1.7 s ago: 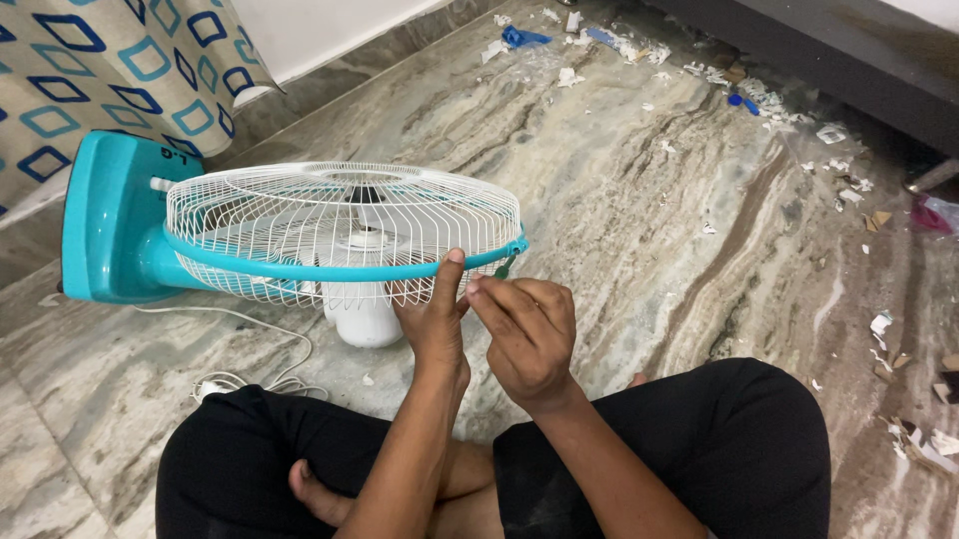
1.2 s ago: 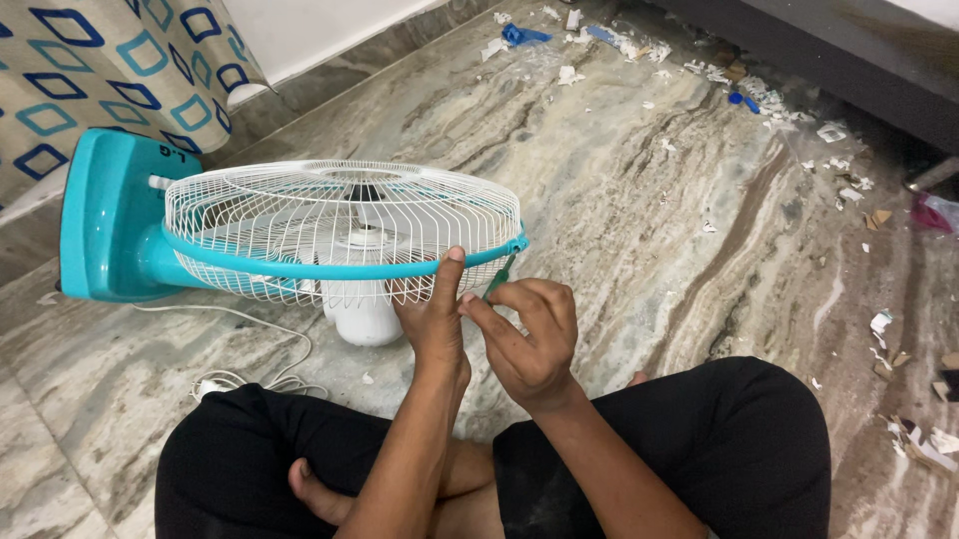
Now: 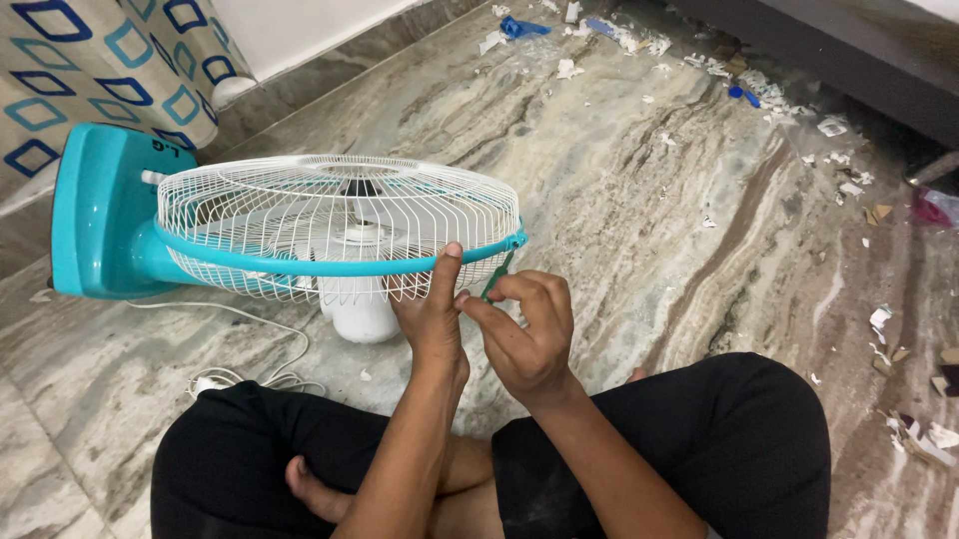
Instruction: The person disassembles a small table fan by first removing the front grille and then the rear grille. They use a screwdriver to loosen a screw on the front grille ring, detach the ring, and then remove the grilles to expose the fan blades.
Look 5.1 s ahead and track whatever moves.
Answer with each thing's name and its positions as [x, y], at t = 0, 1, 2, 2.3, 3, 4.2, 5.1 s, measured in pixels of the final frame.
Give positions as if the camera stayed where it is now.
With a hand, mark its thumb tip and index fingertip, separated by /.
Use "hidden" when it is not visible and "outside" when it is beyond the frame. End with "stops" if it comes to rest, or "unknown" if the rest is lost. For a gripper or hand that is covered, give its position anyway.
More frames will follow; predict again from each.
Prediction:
green screwdriver: [494, 279] [588, 245] [542, 295] [519, 301] [447, 318] [500, 252] [489, 256]
teal plastic grille ring: [342, 268] [340, 261] [342, 261] [344, 261] [333, 261] [315, 264] [323, 261]
white wire front grille: [342, 201] [340, 193] [348, 183] [350, 183] [335, 189] [316, 194] [315, 187]
teal and white table fan body: [355, 250] [355, 242] [371, 227] [370, 227] [347, 229] [324, 233] [323, 226]
left hand: [458, 248]/[415, 232] [448, 248]/[403, 249] [528, 260]/[516, 230] [493, 248]/[478, 226] [383, 275]/[336, 247] [382, 272]/[341, 269] [368, 272]/[341, 276]
right hand: [477, 299]/[464, 292] [580, 253]/[588, 215] [529, 228]/[516, 231] [505, 244]/[498, 238] [411, 327]/[394, 267] [508, 249]/[518, 230] [500, 248]/[515, 243]

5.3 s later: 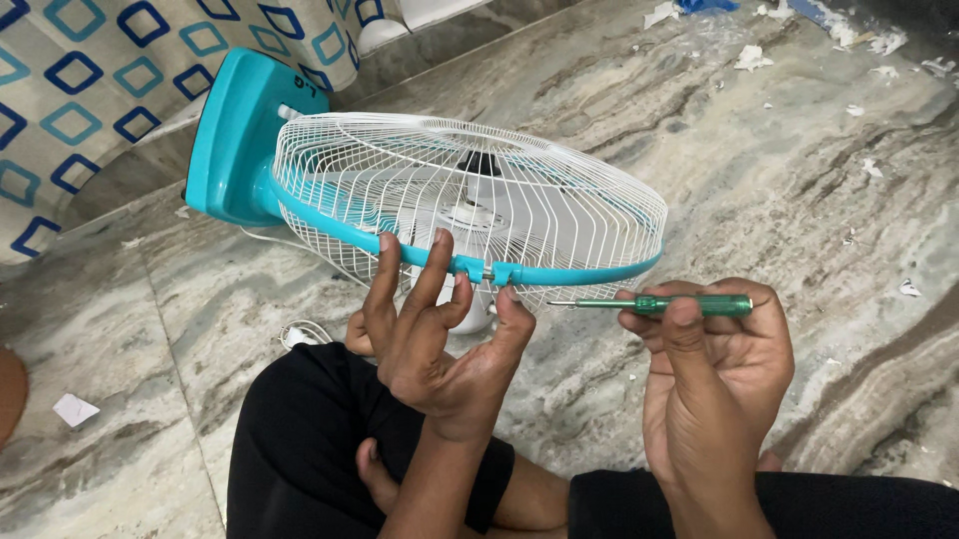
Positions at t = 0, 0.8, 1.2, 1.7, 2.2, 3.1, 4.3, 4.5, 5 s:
green screwdriver: [662, 304] [644, 313] [626, 318] [650, 308] [623, 311] [623, 353] [614, 330] [604, 329] [583, 328]
left hand: [504, 287]/[480, 291] [499, 282]/[477, 310] [504, 284]/[452, 300] [510, 289]/[420, 300] [511, 289]/[420, 305] [518, 290]/[433, 305] [439, 269]/[427, 240] [451, 269]/[439, 241] [443, 267]/[438, 242]
right hand: [684, 302]/[701, 292] [654, 308]/[669, 290] [621, 312]/[634, 294] [622, 318]/[624, 294] [598, 321]/[600, 294] [561, 327]/[567, 284] [553, 283]/[560, 250] [558, 268]/[557, 272] [534, 278]/[530, 271]

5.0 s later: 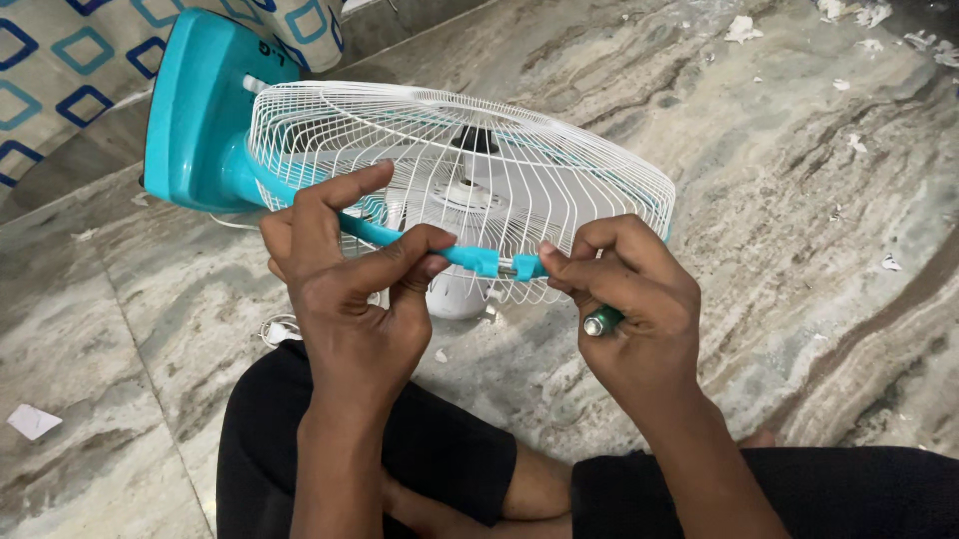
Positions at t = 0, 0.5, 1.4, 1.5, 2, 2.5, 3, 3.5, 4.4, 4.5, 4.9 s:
green screwdriver: [602, 320] [590, 325] [591, 321] [590, 321] [571, 350] [588, 359] [583, 355] [591, 352] stops
left hand: [450, 257]/[446, 230] [453, 261]/[455, 238] [520, 279]/[488, 257] [520, 278]/[494, 258] [523, 277]/[489, 255] [522, 274]/[490, 260] [528, 278]/[492, 261] [535, 280]/[494, 259] stops
right hand: [547, 267]/[545, 260] [541, 266]/[539, 262] [541, 262]/[541, 258] [537, 261]/[540, 259] [533, 272]/[536, 251] [547, 279]/[546, 271] [559, 287]/[543, 265] [551, 286]/[543, 266] [555, 286]/[542, 260] [552, 287]/[544, 262] [546, 282]/[545, 260]

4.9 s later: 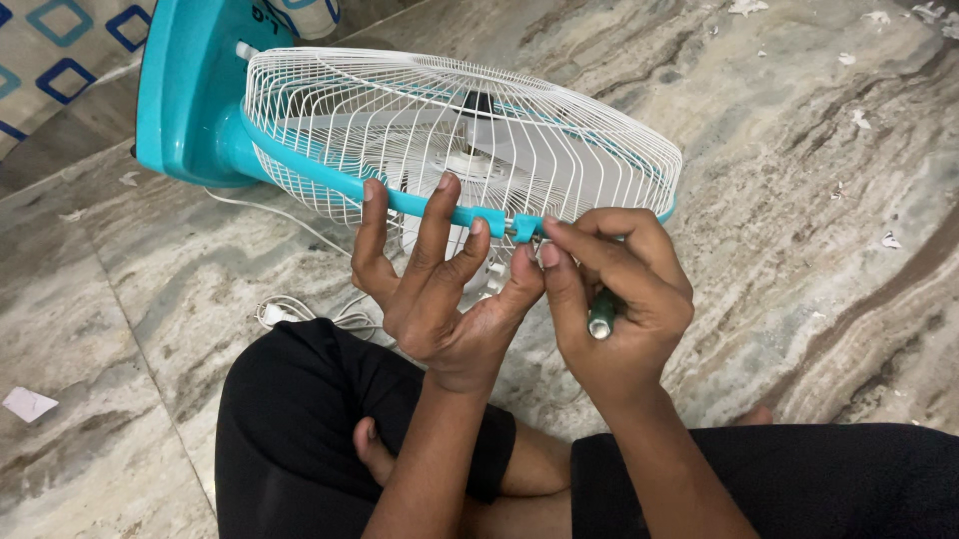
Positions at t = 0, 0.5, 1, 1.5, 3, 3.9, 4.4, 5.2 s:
green screwdriver: [602, 313] [623, 298] [699, 261] [698, 255] [757, 269] [933, 281] outside outside
teal plastic grille ring: [465, 216] [463, 215] [464, 217] [467, 212] [678, 131] outside outside outside
white wire front grille: [466, 121] [465, 120] [466, 124] [470, 119] [497, 139] stops
small metal screw: [509, 226] [509, 226] [509, 226] [509, 226] [424, 148] hidden hidden [912, 231]
left hand: [545, 250]/[499, 227] [531, 241]/[494, 228] [529, 242]/[496, 229] [530, 237]/[502, 229] [393, 157]/[406, 133] [557, 16]/outside outside [913, 230]/outside
right hand: [552, 247]/[552, 223] [556, 236]/[571, 218] [621, 210]/[633, 193] [624, 207]/[633, 187] [677, 214]/[688, 184] [917, 180]/[938, 143] [924, 256]/[936, 227] [927, 242]/[945, 227]

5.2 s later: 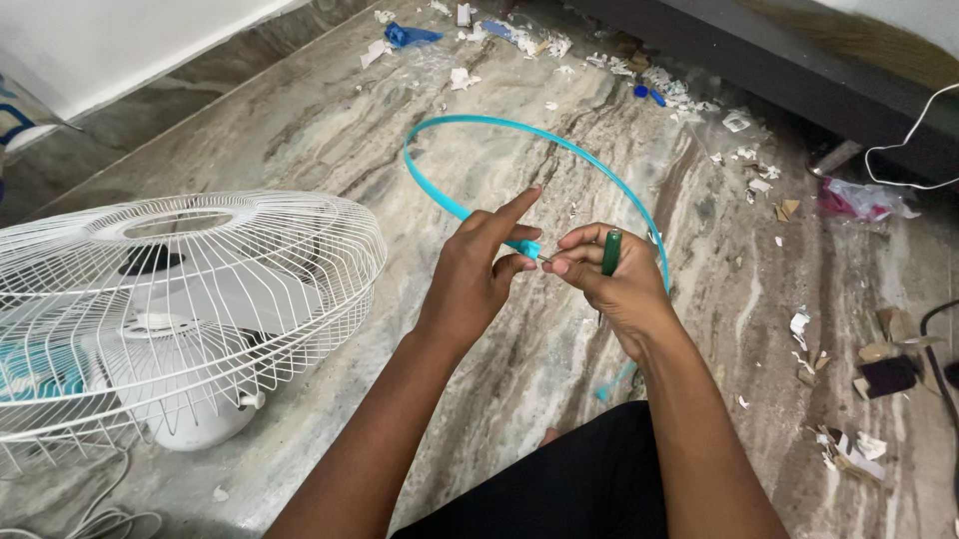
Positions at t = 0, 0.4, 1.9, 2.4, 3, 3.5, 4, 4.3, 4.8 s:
green screwdriver: [610, 262] [616, 266] [576, 275] [555, 269] [541, 274] [526, 267] [505, 267] [504, 268] [515, 237]
teal plastic grille ring: [547, 136] [552, 144] [582, 137] [579, 127] [577, 124] [571, 118] [564, 126] stops
small metal screw: [544, 259] [549, 262] hidden hidden hidden hidden hidden hidden [486, 289]
left hand: [527, 264]/[537, 185] [529, 264]/[541, 206] [500, 276]/[516, 271] [490, 268]/[477, 266] [454, 277]/[457, 266] [483, 275]/[487, 270] [444, 290]/[443, 286] [440, 290]/[437, 288] [427, 299]/[423, 296]
right hand: [555, 265]/[564, 249] [558, 269]/[572, 247] [526, 280]/[527, 279] [507, 281]/[512, 274] [500, 303]/[502, 293] [495, 287]/[497, 287] [490, 285]/[495, 282] [488, 290]/[496, 285] [485, 246]/[489, 248]

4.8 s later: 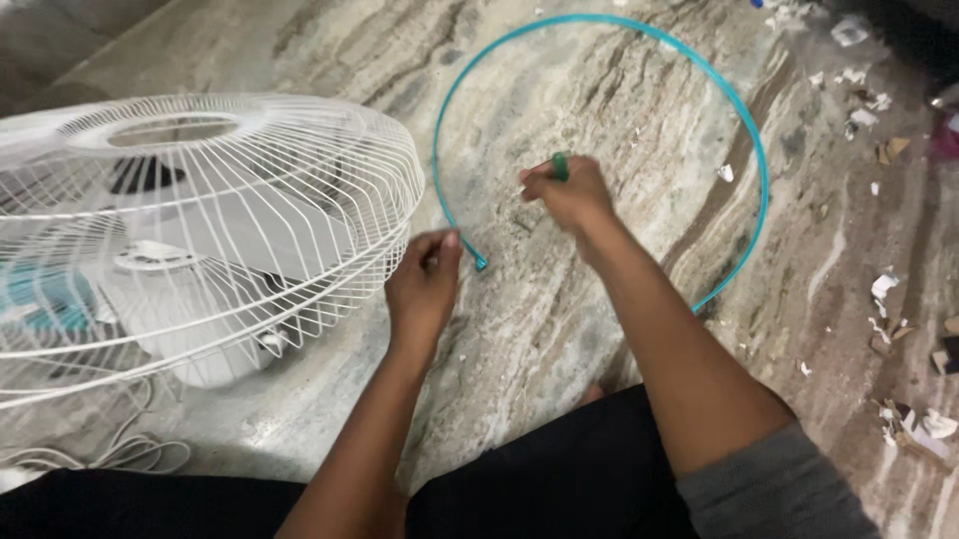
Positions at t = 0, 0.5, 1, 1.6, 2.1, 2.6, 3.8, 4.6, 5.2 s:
green screwdriver: [559, 169] [465, 217] [439, 226] [435, 229] [457, 219] [543, 213] [860, 160] outside [924, 356]
white wire front grille: [187, 198] [187, 198] [189, 192] [176, 192] [130, 124] [320, 79] [630, 127] [766, 142] [799, 209]
left hand: [457, 238]/[452, 234] [131, 450]/[119, 428] outside outside outside outside [543, 87]/[473, 52] [675, 115]/[634, 126] [747, 177]/[687, 162]
right hand: [523, 178]/[527, 181] [430, 194]/[431, 176] [399, 205]/[399, 173] [404, 186]/[382, 178] [437, 165]/[409, 166] [555, 158]/[515, 147] [830, 145]/[827, 140] outside [940, 333]/[911, 316]

